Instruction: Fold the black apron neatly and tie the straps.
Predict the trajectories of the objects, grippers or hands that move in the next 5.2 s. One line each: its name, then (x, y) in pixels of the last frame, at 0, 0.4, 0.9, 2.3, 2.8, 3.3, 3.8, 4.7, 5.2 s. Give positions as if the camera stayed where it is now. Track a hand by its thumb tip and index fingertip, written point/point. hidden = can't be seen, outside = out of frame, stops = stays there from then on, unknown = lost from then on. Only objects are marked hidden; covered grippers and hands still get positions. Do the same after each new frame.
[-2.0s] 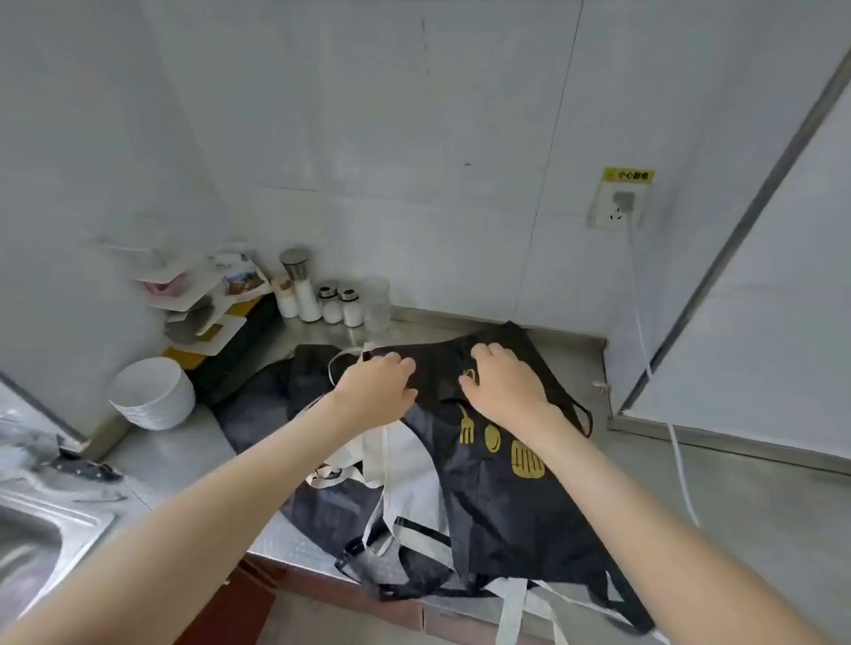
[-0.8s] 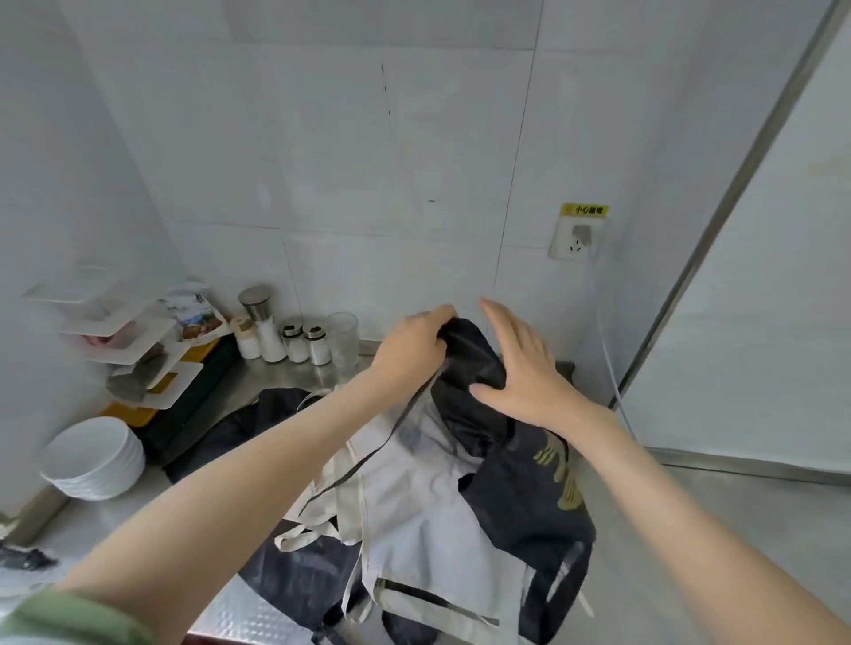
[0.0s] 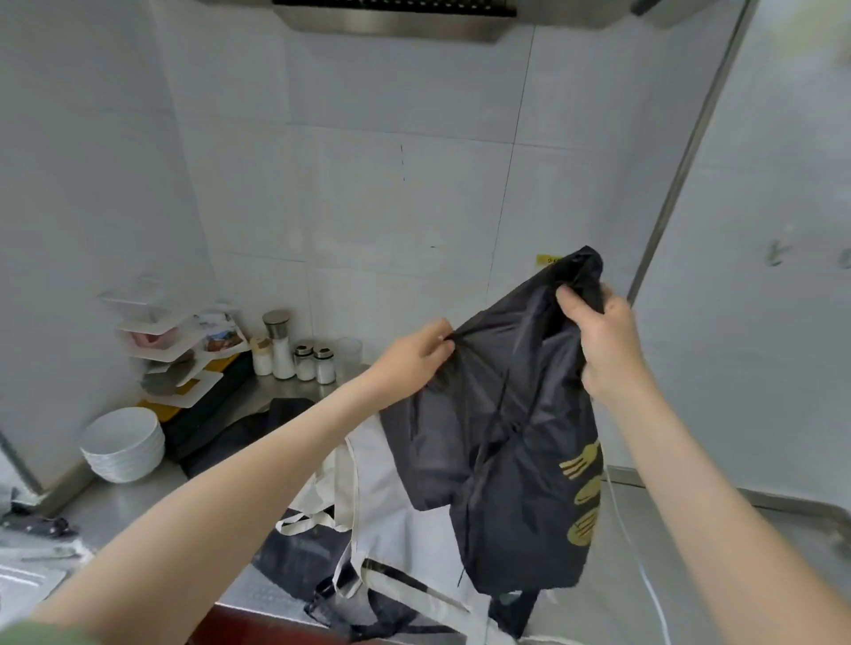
black apron with gold utensil print: (512, 432) (375, 499) (361, 511) outside outside (284, 569) (433, 594) (434, 598) (421, 571)
left hand: (450, 343)/(448, 349) (424, 342)/(426, 350) (351, 396)/(334, 414) (79, 451)/(142, 426) (45, 524)/(24, 551) (275, 414)/(245, 444) (340, 450)/(339, 429) (295, 431)/(299, 436) (286, 410)/(299, 397)
right hand: (554, 286)/(552, 276) (402, 421)/(425, 326) (453, 404)/(463, 356) (152, 493)/(158, 479) (104, 553)/(91, 552) (378, 429)/(365, 444) (490, 415)/(506, 441) (595, 477)/(597, 503) (570, 449)/(572, 470)

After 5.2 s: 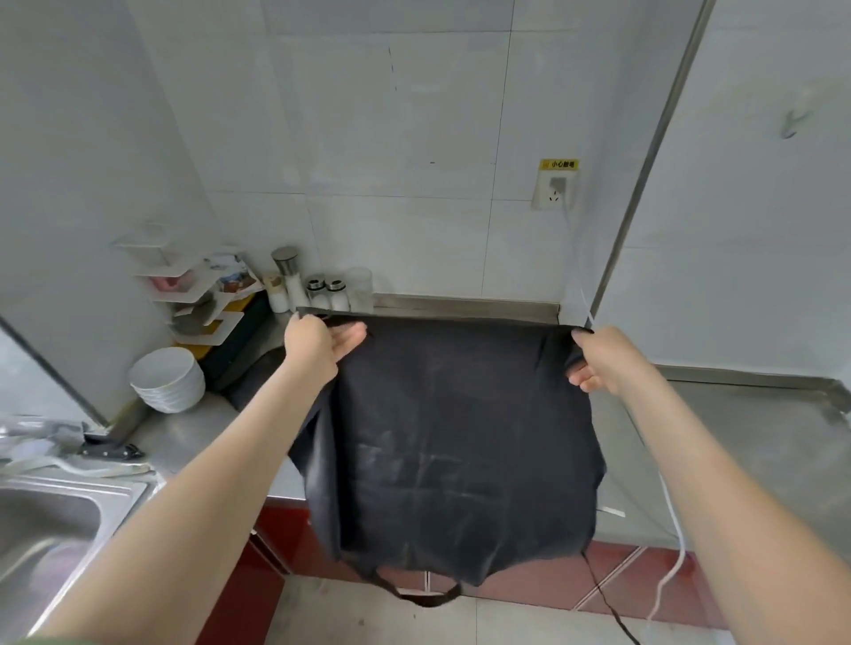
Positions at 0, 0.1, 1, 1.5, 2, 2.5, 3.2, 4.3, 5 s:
black apron with gold utensil print: (452, 446) (441, 433) (476, 442) (446, 404) (437, 403) (443, 412) (446, 380) (446, 407) (434, 377)
left hand: (315, 324)/(324, 313) (303, 313)/(283, 290) (325, 330)/(339, 329) (327, 289)/(326, 290) (378, 306)/(378, 277) (429, 354)/(431, 344) (417, 294)/(408, 273) (463, 359)/(452, 341) (357, 333)/(361, 323)
right hand: (578, 335)/(580, 354) (585, 324)/(580, 332) (585, 327)/(577, 323) (548, 297)/(548, 299) (522, 322)/(523, 315) (532, 329)/(532, 338) (522, 295)/(535, 282) (504, 349)/(512, 330) (379, 353)/(379, 334)

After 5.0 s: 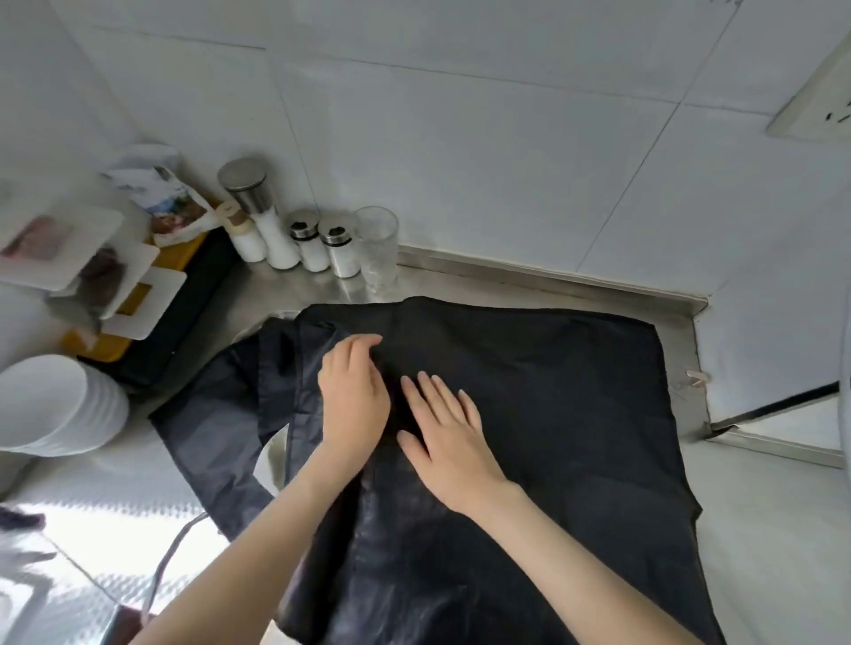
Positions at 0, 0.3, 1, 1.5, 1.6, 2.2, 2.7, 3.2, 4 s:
black apron with gold utensil print: (499, 485) (480, 491) (461, 507) (482, 534) (486, 538) (494, 522) (502, 515) (504, 511) (502, 501)
left hand: (364, 366)/(371, 342) (312, 412)/(297, 445) (269, 423)/(276, 416) (363, 460)/(386, 402) (375, 470)/(398, 416) (371, 470)/(425, 444) (381, 404)/(358, 421) (381, 445)/(353, 456) (408, 385)/(432, 360)
right hand: (402, 427)/(404, 374) (372, 454)/(371, 401) (370, 451)/(367, 399) (346, 363)/(389, 326) (325, 380)/(364, 329) (388, 407)/(412, 372) (449, 371)/(450, 380) (481, 393)/(518, 343) (422, 328)/(435, 335)

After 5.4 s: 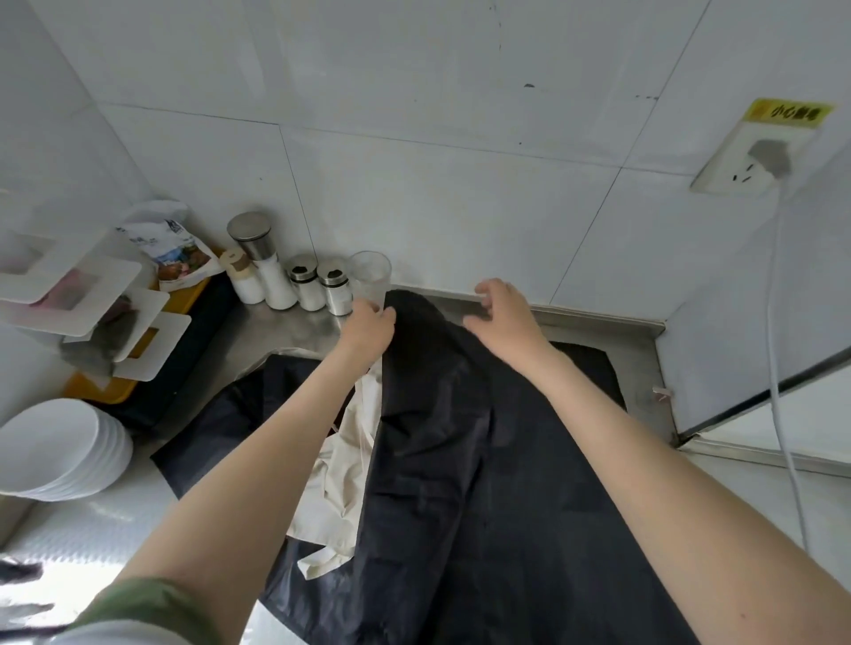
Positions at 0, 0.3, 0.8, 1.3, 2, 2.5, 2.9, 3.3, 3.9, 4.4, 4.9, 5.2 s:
black apron with gold utensil print: (512, 485) (511, 530) (529, 568) (532, 583) (540, 583) (518, 570) (511, 553) (506, 543) (517, 545) (521, 539) (517, 551) (517, 566)
left hand: (390, 308)/(382, 308) (384, 386)/(364, 376) (379, 529)/(373, 540) (402, 593)/(399, 579) (408, 589)/(409, 576) (383, 449)/(390, 457) (392, 436)/(387, 450) (380, 450)/(372, 458) (516, 454)/(503, 414) (545, 524)/(538, 464) (585, 559)/(592, 507) (573, 580)/(581, 519)
right hand: (465, 317)/(472, 291) (453, 424)/(492, 409) (429, 556)/(456, 562) (459, 572)/(463, 583) (537, 602)/(515, 603) (441, 436)/(406, 412) (409, 396)/(395, 404) (421, 380)/(412, 370) (554, 441)/(568, 404) (658, 557)/(690, 566) (680, 598)/(678, 599) (674, 584)/(640, 539)

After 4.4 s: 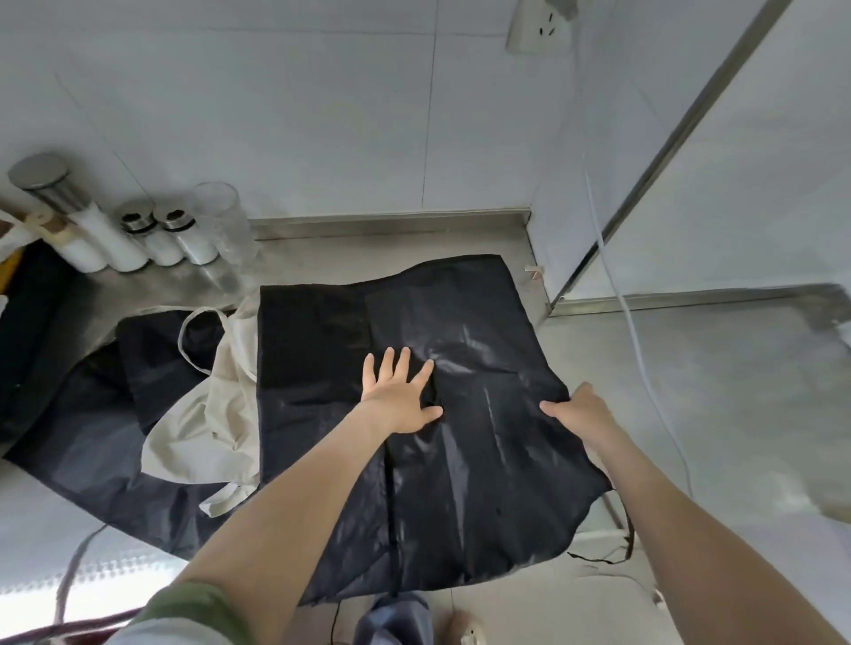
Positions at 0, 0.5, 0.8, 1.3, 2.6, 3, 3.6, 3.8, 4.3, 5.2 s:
black apron with gold utensil print: (425, 426) (420, 434) (415, 444) (395, 453) (388, 454) (398, 466) (409, 462) (403, 461) (396, 444) (400, 432)
left hand: (440, 404)/(429, 356) (473, 420)/(476, 377) (469, 443)/(471, 392) (442, 378)/(429, 390) (428, 513)/(432, 525) (421, 509)/(428, 510) (447, 492)/(429, 489) (428, 424)/(427, 427) (427, 353)/(428, 362) (426, 304)/(450, 297)
right hand: (542, 406)/(569, 406) (560, 431)/(560, 433) (540, 415)/(511, 388) (438, 452)/(420, 401) (520, 565)/(517, 548) (534, 567)/(541, 561) (530, 519)/(533, 518) (496, 450)/(493, 424) (451, 377)/(436, 375) (457, 253)/(447, 261)

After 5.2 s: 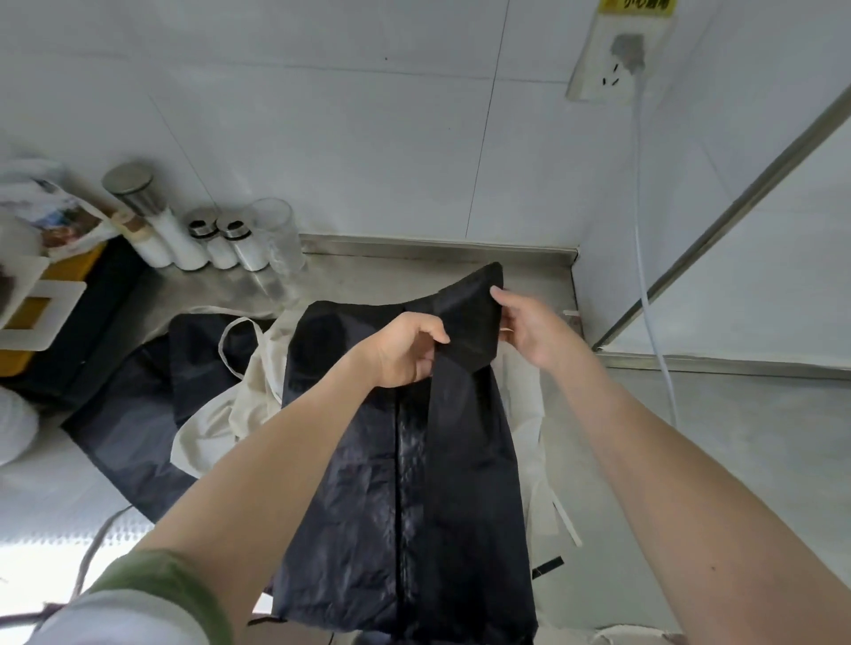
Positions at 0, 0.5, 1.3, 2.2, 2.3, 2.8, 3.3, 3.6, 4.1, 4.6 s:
black apron with gold utensil print: (406, 465) (401, 454) (404, 451) (408, 448) (407, 450) (408, 462) (407, 466) (403, 439) (408, 441) (410, 442)
left hand: (448, 341)/(473, 337) (439, 262)/(441, 275) (442, 300)/(443, 288) (388, 348)/(382, 321) (374, 349)/(370, 319) (309, 366)/(289, 344) (339, 387)/(336, 379) (326, 288)/(325, 277) (381, 376)/(375, 333) (373, 383)/(369, 350)
right hand: (487, 291)/(476, 298) (479, 330)/(465, 320) (482, 299)/(471, 310) (429, 360)/(424, 332) (441, 358)/(443, 330) (478, 385)/(496, 364) (475, 399)/(473, 395) (480, 307)/(476, 300) (428, 378)/(431, 334) (469, 418)/(473, 386)

